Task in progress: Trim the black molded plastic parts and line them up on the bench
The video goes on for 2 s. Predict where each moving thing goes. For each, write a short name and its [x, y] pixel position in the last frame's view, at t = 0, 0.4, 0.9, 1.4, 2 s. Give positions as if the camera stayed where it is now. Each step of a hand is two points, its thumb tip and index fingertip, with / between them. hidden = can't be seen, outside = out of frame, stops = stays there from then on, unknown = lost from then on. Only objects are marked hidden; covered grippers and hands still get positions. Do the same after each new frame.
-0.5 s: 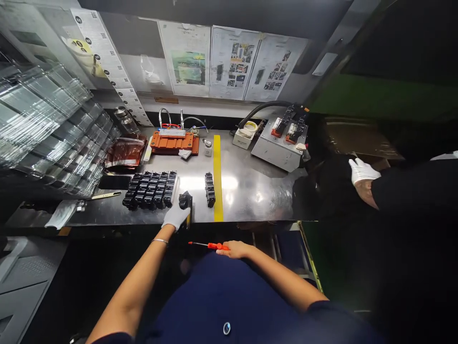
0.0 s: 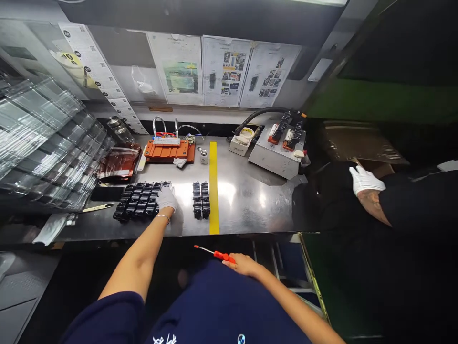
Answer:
red air blow gun: [220, 255] [209, 249] [182, 269] [147, 296] [143, 306]
black molded plastic part: [167, 217] [171, 230] [121, 319] outside [104, 305]
right hand: [222, 261]/[229, 266] [210, 254]/[219, 260] unknown

